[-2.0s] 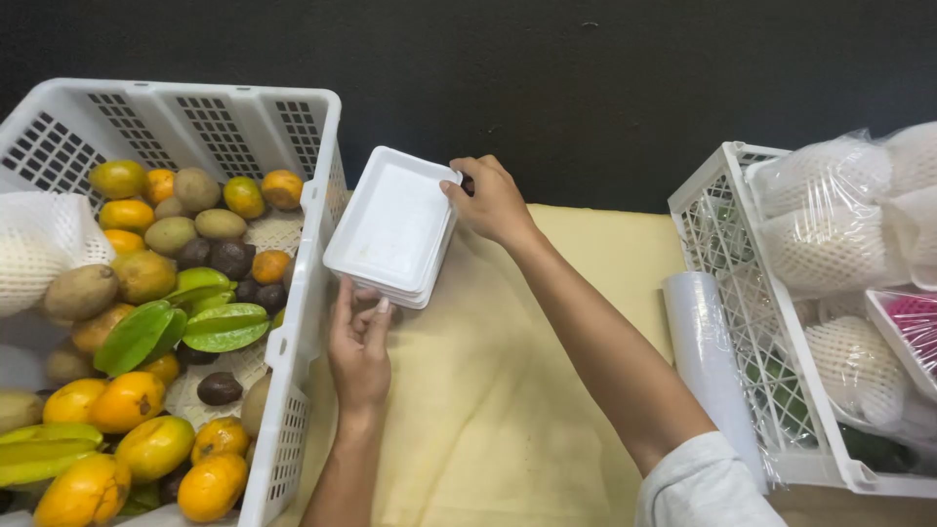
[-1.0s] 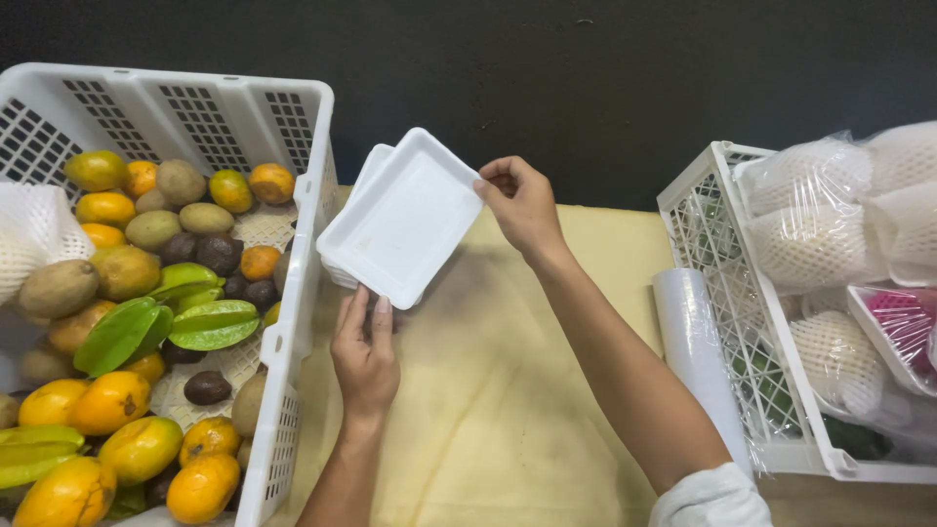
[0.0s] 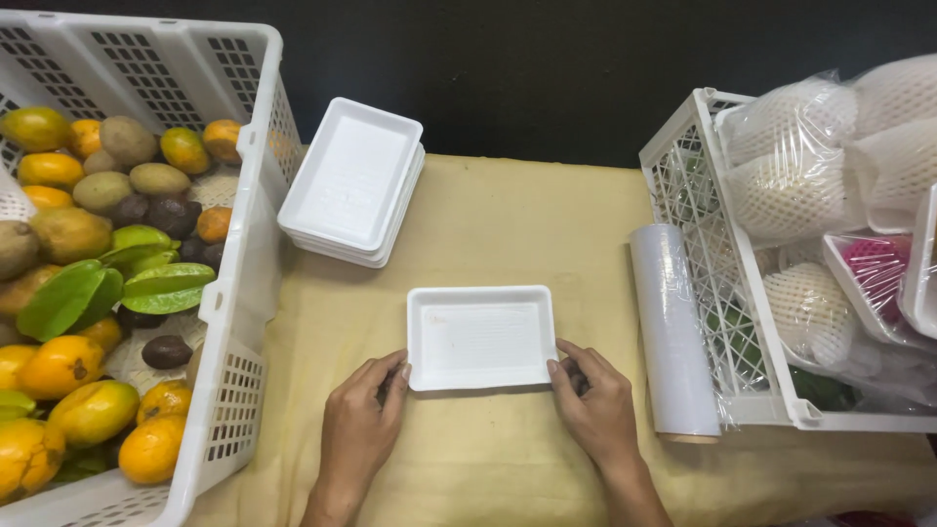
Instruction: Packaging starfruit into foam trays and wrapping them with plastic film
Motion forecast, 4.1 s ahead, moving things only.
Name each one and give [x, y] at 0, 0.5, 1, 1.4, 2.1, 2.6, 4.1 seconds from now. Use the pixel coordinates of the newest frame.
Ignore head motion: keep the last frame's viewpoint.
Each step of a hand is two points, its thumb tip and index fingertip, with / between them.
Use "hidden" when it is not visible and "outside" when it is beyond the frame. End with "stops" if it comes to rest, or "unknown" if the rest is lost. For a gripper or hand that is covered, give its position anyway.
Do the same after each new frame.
dark green starfruit: [69, 300] [69, 300] [69, 300] [67, 304] [331, 437] [448, 339] [428, 340]
left hand: [405, 373]/[406, 355] [399, 456]/[390, 408] [53, 366]/[33, 296] [83, 337]/[31, 294] [312, 447]/[290, 416] [399, 346]/[396, 304] [121, 343]/[145, 286]
right hand: [552, 366]/[555, 344] [554, 368]/[558, 343] [553, 369]/[559, 343] [556, 370]/[564, 345] [545, 399]/[548, 349] [455, 355]/[465, 333] [425, 380]/[444, 332]

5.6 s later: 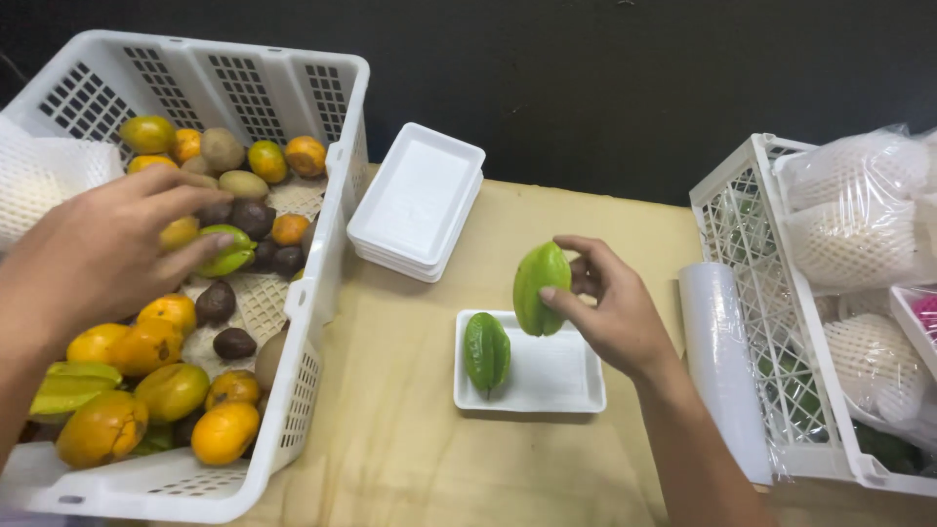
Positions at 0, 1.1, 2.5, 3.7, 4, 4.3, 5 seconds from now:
light green starfruit: [542, 288] [529, 356] stops
yellow-green starfruit: [225, 250] [222, 246] [237, 195] [436, 237] [537, 253] [589, 291] [580, 344]
left hand: [227, 244]/[226, 202] [206, 268]/[208, 233] [177, 206]/[214, 189] [369, 317]/[412, 291] [469, 479]/[466, 439] [521, 415]/[511, 368] [513, 362]/[499, 321]
right hand: [546, 292]/[553, 247] [541, 346]/[537, 341] [476, 261]/[483, 225] [463, 233]/[455, 188] [562, 268]/[557, 222] [603, 321]/[613, 277] [601, 353]/[589, 359]

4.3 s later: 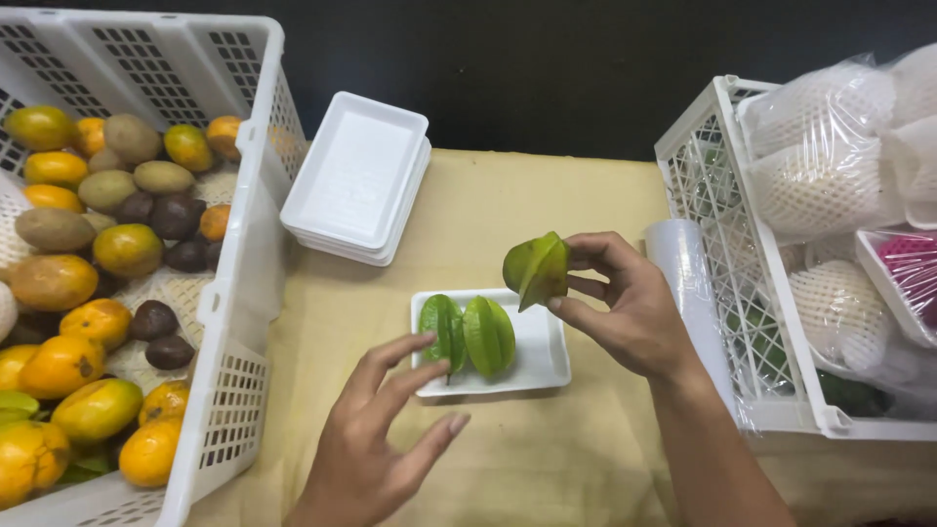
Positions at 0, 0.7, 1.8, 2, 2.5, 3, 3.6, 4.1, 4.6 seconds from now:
yellow-green starfruit: [537, 269] [531, 320] [523, 337] [524, 330] [527, 333] [528, 327] [529, 341] stops
roll of plastic film: [688, 310] [688, 310] [688, 310] [688, 310] [688, 310] [688, 310] [688, 310] [688, 310] [654, 328]
left hand: [461, 415]/[446, 366] [463, 352]/[446, 309] [472, 360]/[448, 309] [469, 362]/[448, 310] [473, 361]/[454, 309] [472, 361]/[457, 310] [470, 364]/[448, 304] [507, 400]/[483, 330] [649, 435]/[613, 370]
right hand: [550, 302]/[558, 252] [558, 332]/[543, 341] [517, 393]/[541, 348] [520, 385]/[542, 352] [532, 368]/[547, 355] [530, 357]/[545, 336] [552, 370]/[565, 335] [655, 374]/[708, 331] [691, 336]/[693, 306]

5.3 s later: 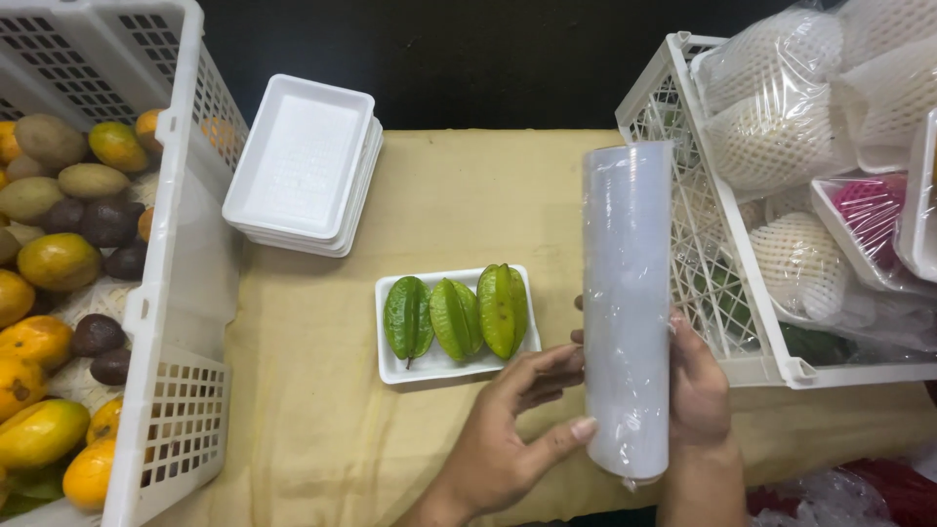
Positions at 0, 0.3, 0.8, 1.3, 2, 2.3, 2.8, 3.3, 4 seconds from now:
roll of plastic film: [628, 310] [544, 359] [529, 352] [520, 358] [521, 355] [515, 359] [513, 357] [515, 357] [528, 361]
left hand: [591, 425]/[578, 351] [481, 313]/[480, 277] [400, 305]/[413, 309] [446, 292]/[446, 296] [419, 301]/[428, 303] [410, 302]/[417, 306] [396, 312]/[407, 303] [425, 286]/[425, 298] [398, 291]/[400, 302]
right hand: [676, 315]/[605, 295] [599, 370]/[540, 325] [566, 366]/[544, 313] [557, 377]/[546, 312] [557, 376]/[548, 311] [548, 381]/[546, 315] [539, 382]/[539, 315] [532, 384]/[531, 315] [514, 387]/[527, 316]

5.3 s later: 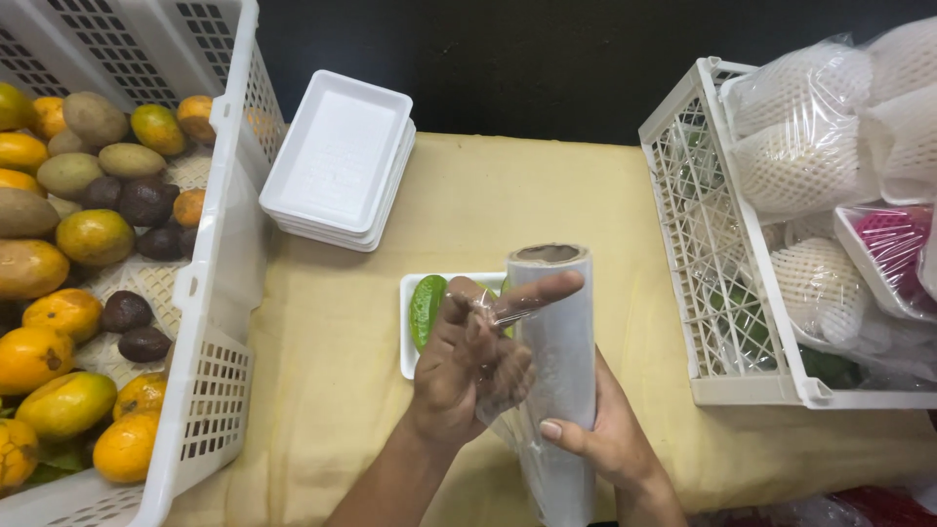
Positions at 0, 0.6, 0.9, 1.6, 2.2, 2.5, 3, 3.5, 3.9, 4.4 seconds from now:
roll of plastic film: [558, 384] [575, 367] [582, 358] [580, 336] [602, 331] [596, 335] [591, 337] [593, 335] [608, 327] [603, 322]
left hand: [477, 321]/[483, 327] [422, 274]/[425, 284] [421, 244]/[418, 253] [338, 204]/[339, 216] [288, 203]/[290, 218] [300, 193]/[291, 214] [321, 272]/[324, 286] [311, 313]/[317, 316] [306, 276]/[311, 282] [332, 292]/[339, 298]
right hand: [545, 420]/[548, 328] [583, 379]/[568, 325] [588, 375]/[566, 335] [563, 371]/[563, 304] [599, 339]/[589, 301] [584, 339]/[578, 309] [583, 333]/[577, 313] [588, 332]/[580, 311] [596, 321]/[588, 302] [598, 313]/[587, 302]

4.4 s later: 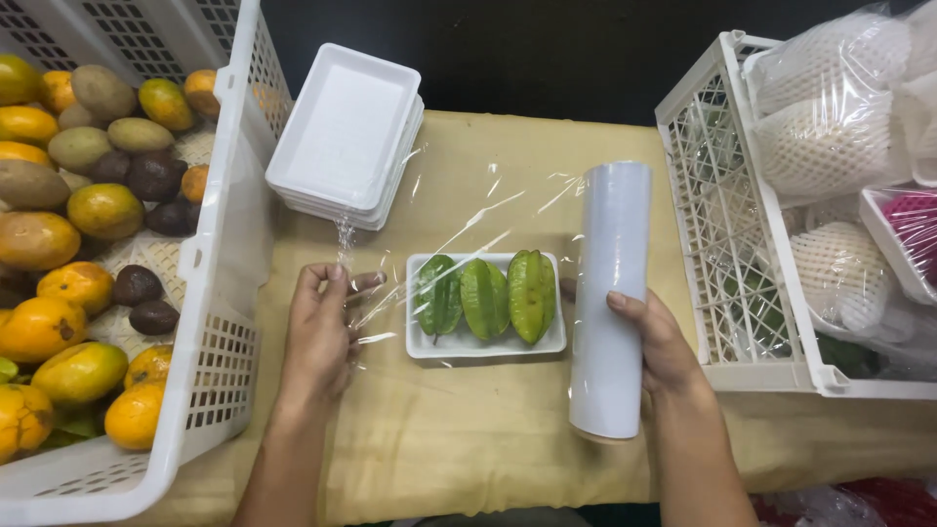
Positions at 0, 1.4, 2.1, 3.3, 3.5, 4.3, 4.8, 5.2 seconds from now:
white foam tray: [485, 305] [485, 305] [485, 305] [517, 310] [507, 319] [439, 305] [444, 299] [486, 285]
dark green starfruit: [438, 296] [438, 296] [438, 296] [457, 299] [447, 306] [367, 303] [362, 297] [397, 283]
light green starfruit: [485, 300] [485, 300] [485, 300] [515, 311] [507, 321] [428, 309] [422, 304] [464, 289]
yellow-green starfruit: [531, 296] [531, 296] [531, 296] [571, 305] [562, 314] [491, 298] [488, 292] [536, 274]
roll of plastic film: [611, 300] [617, 315] [625, 324] [650, 335] [635, 338] [627, 316] [608, 319] [594, 329]
left hand: [336, 266]/[344, 273] [325, 300]/[331, 306] [375, 324]/[350, 310] [478, 313]/[467, 290] [476, 315]/[473, 293] [386, 322]/[399, 283] [372, 315]/[390, 272] [407, 301]/[430, 269]
right hand: [606, 291]/[594, 281] [611, 296]/[602, 280] [622, 309]/[611, 294] [653, 329]/[640, 292] [640, 332]/[627, 297] [631, 303]/[607, 287] [629, 297]/[605, 261] [592, 293]/[626, 263]

